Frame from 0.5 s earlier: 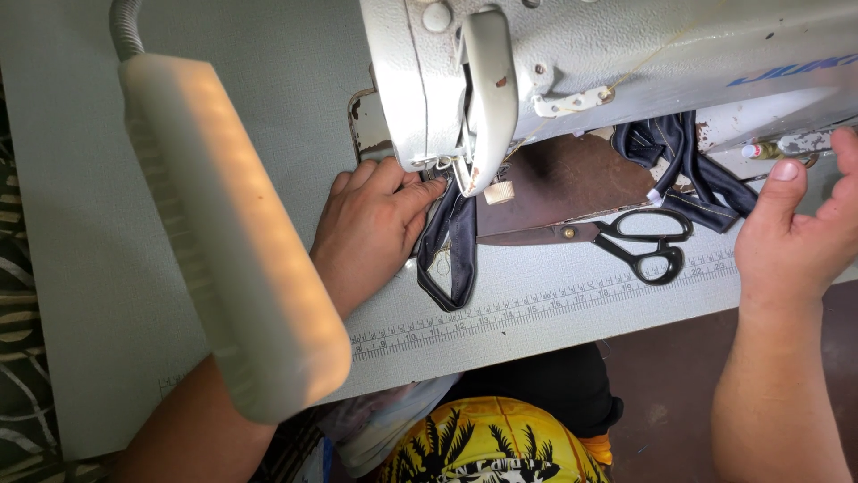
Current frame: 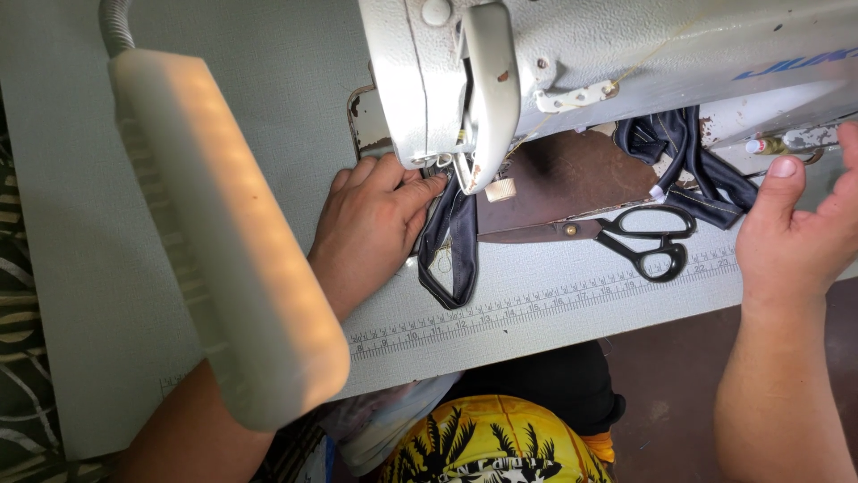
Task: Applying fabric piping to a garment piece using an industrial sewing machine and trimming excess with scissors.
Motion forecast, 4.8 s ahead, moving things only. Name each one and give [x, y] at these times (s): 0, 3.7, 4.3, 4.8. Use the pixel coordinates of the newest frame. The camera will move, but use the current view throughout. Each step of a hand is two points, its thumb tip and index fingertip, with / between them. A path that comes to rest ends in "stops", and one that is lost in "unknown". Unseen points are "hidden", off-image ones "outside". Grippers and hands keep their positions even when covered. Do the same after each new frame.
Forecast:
black fabric piping strip: [461, 239] [483, 289] [453, 224] [437, 250]
left hand: [430, 205]/[442, 183] [460, 259]/[470, 223] [356, 196]/[373, 184] [365, 268]/[359, 247]

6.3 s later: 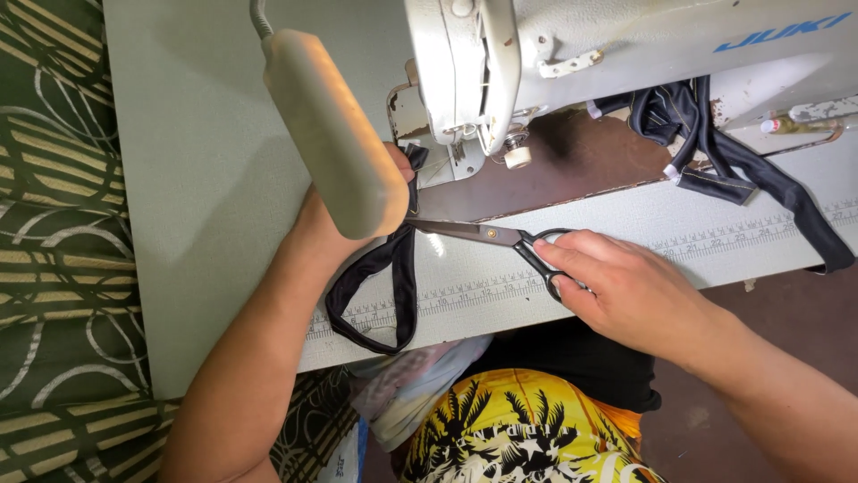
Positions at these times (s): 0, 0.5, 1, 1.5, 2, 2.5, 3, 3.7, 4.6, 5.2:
black fabric piping strip: [397, 258] [394, 254] [395, 253] [393, 256] [391, 247] [400, 268] [382, 269] [394, 244] [401, 235] [409, 252]
black-handled tailor scissors: [515, 237] [513, 241] [514, 243] [517, 243] [515, 237] [515, 215] [521, 246] [519, 238] [535, 233] [522, 239]
left hand: [374, 179]/[365, 187] [374, 186]/[359, 196] [397, 183]/[390, 178] [388, 189]/[383, 205] [385, 184]/[386, 185] [405, 199]/[383, 192] [354, 218]/[346, 216] [388, 189]/[395, 188] [396, 180]/[402, 186] [399, 216]/[399, 184]
right hand: [562, 283]/[540, 247] [560, 284]/[539, 248] [558, 283]/[536, 254] [558, 285]/[545, 251] [551, 282]/[540, 246] [555, 262]/[542, 231] [562, 300]/[545, 264] [559, 294]/[543, 256] [574, 289]/[560, 255] [562, 288]/[546, 259]

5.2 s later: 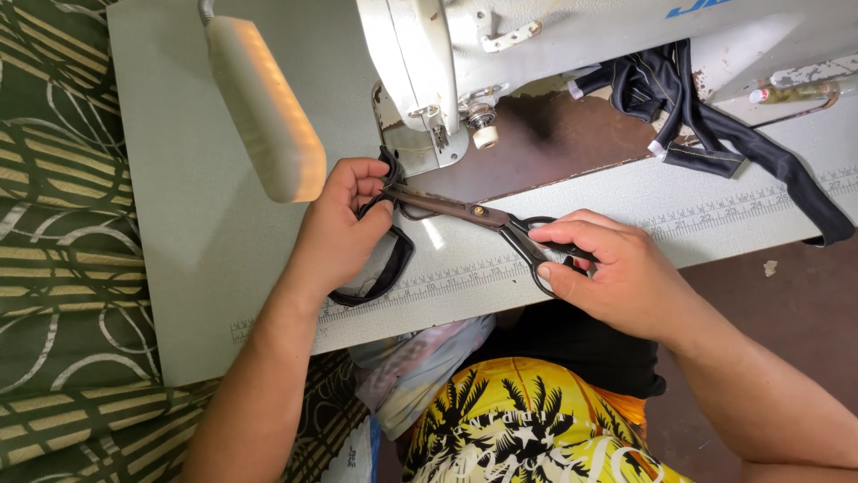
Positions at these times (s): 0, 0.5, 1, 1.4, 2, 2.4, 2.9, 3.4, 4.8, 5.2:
black fabric piping strip: [397, 239] [394, 241] [395, 244] [394, 242] [391, 244] [258, 263] [384, 272] [440, 271] [488, 256] [467, 238]
black-handled tailor scissors: [501, 220] [495, 224] [481, 228] [477, 227] [484, 213] [558, 212] [564, 232] stops
left hand: [385, 204]/[385, 173] [376, 204]/[372, 167] [377, 209]/[371, 190] [371, 204]/[366, 198] [363, 210]/[357, 203] [204, 247]/[197, 216] [370, 271]/[377, 230] [422, 272]/[398, 220] [458, 244]/[473, 231] [435, 232]/[454, 242]
right hand: [546, 268]/[530, 240] [544, 271]/[526, 244] [530, 274]/[514, 245] [520, 271]/[508, 242] [527, 258]/[515, 237] [622, 244]/[606, 210] [484, 278]/[464, 266] [451, 258]/[440, 274] [490, 235]/[485, 224] [497, 223]/[486, 222]

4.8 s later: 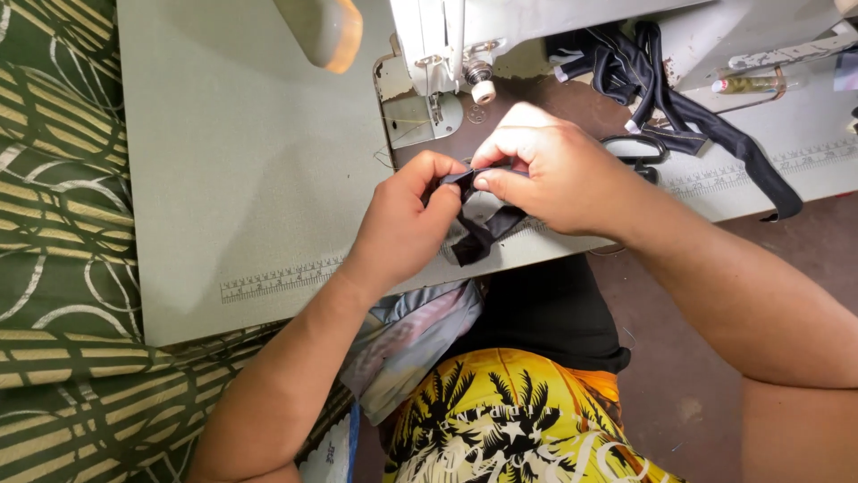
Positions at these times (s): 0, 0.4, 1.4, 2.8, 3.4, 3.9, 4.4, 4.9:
black fabric piping strip: [480, 201] [460, 189] [433, 166] [466, 191] [398, 206] [395, 216] [415, 226] [376, 158]
left hand: [453, 189]/[466, 178] [430, 184]/[448, 194] [424, 165]/[423, 153] [418, 197]/[409, 204] [414, 179]/[409, 190] [424, 184]/[416, 196] [425, 219]/[421, 179] [319, 136]/[309, 103]
right hand: [482, 180]/[478, 171] [489, 174]/[478, 175] [463, 149]/[460, 145] [511, 182]/[488, 170] [459, 183]/[454, 172] [450, 178]/[447, 191] [448, 177]/[445, 170] [449, 158]/[460, 164]

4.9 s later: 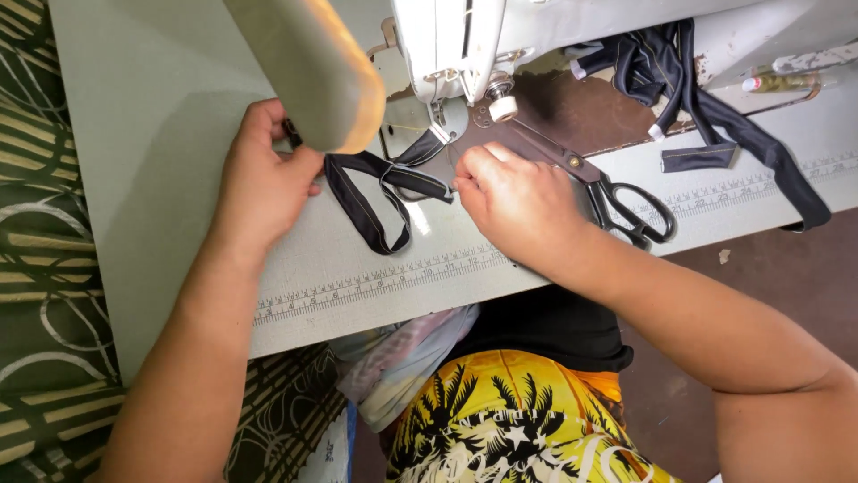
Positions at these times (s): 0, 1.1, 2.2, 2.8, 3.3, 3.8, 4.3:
black fabric piping strip: [375, 174] [389, 212] [392, 206] [377, 234] [377, 234] [377, 234] [409, 219]
black-handled tailor scissors: [590, 173] [590, 173] [609, 173] [608, 233] [536, 226] [595, 217] [597, 117]
left hand: [310, 152]/[296, 113] [442, 193]/[449, 178] [444, 200]/[438, 189] [453, 164]/[452, 176] [455, 158]/[451, 172] [190, 430]/[188, 447] [411, 166]/[407, 161]
right hand: [461, 177]/[473, 184] [486, 200]/[489, 158] [646, 257]/[636, 209] [654, 301]/[624, 258] [567, 292]/[546, 251] [647, 278]/[618, 227] [634, 175]/[632, 132]

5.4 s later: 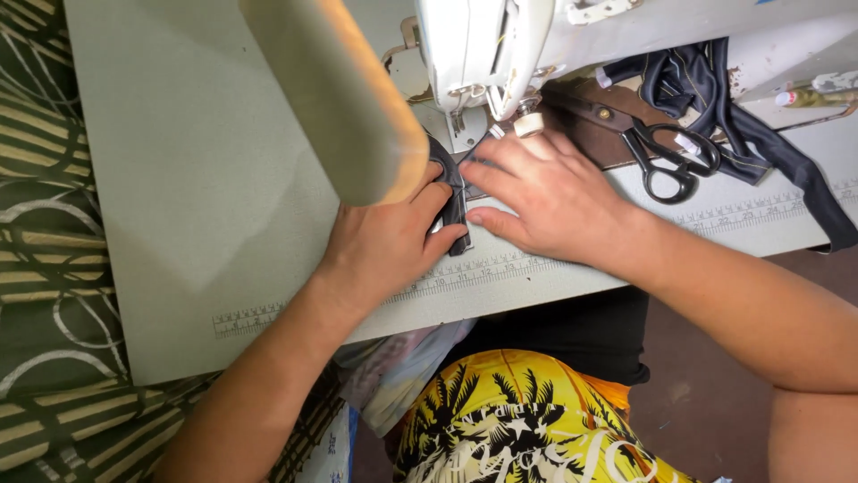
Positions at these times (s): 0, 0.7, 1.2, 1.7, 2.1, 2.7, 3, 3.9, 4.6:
black fabric piping strip: [450, 190] [449, 164] [450, 159] [450, 155] [452, 157] [456, 149] [454, 148] [453, 153] [455, 143]
left hand: [459, 227]/[441, 192] [453, 214]/[447, 154] [452, 209]/[419, 180] [451, 190]/[440, 171] [451, 191]/[441, 150] [452, 144]/[442, 126] [446, 153]/[435, 114] [445, 154]/[430, 119] [445, 152]/[437, 116]

